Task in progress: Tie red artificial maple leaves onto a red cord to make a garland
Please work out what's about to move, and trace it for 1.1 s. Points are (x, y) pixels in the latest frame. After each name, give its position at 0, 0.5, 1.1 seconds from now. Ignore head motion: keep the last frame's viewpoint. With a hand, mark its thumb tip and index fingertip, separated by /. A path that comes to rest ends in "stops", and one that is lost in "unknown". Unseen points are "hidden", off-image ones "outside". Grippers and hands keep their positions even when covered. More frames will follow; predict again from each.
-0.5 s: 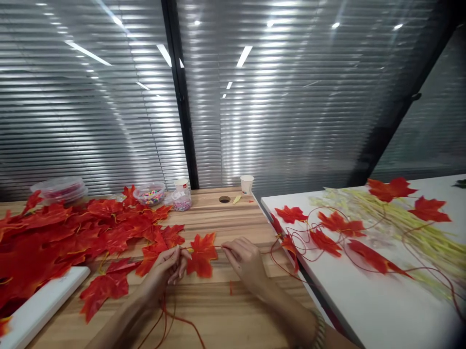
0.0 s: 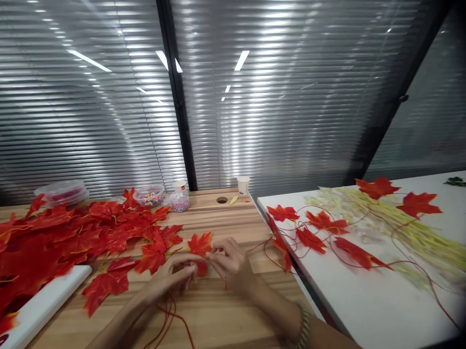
left hand: (196, 267)/(206, 263) (199, 264)/(201, 274) (162, 237)/(166, 239)
right hand: (212, 257)/(207, 259) (205, 266)/(199, 261) (239, 232)/(236, 233)

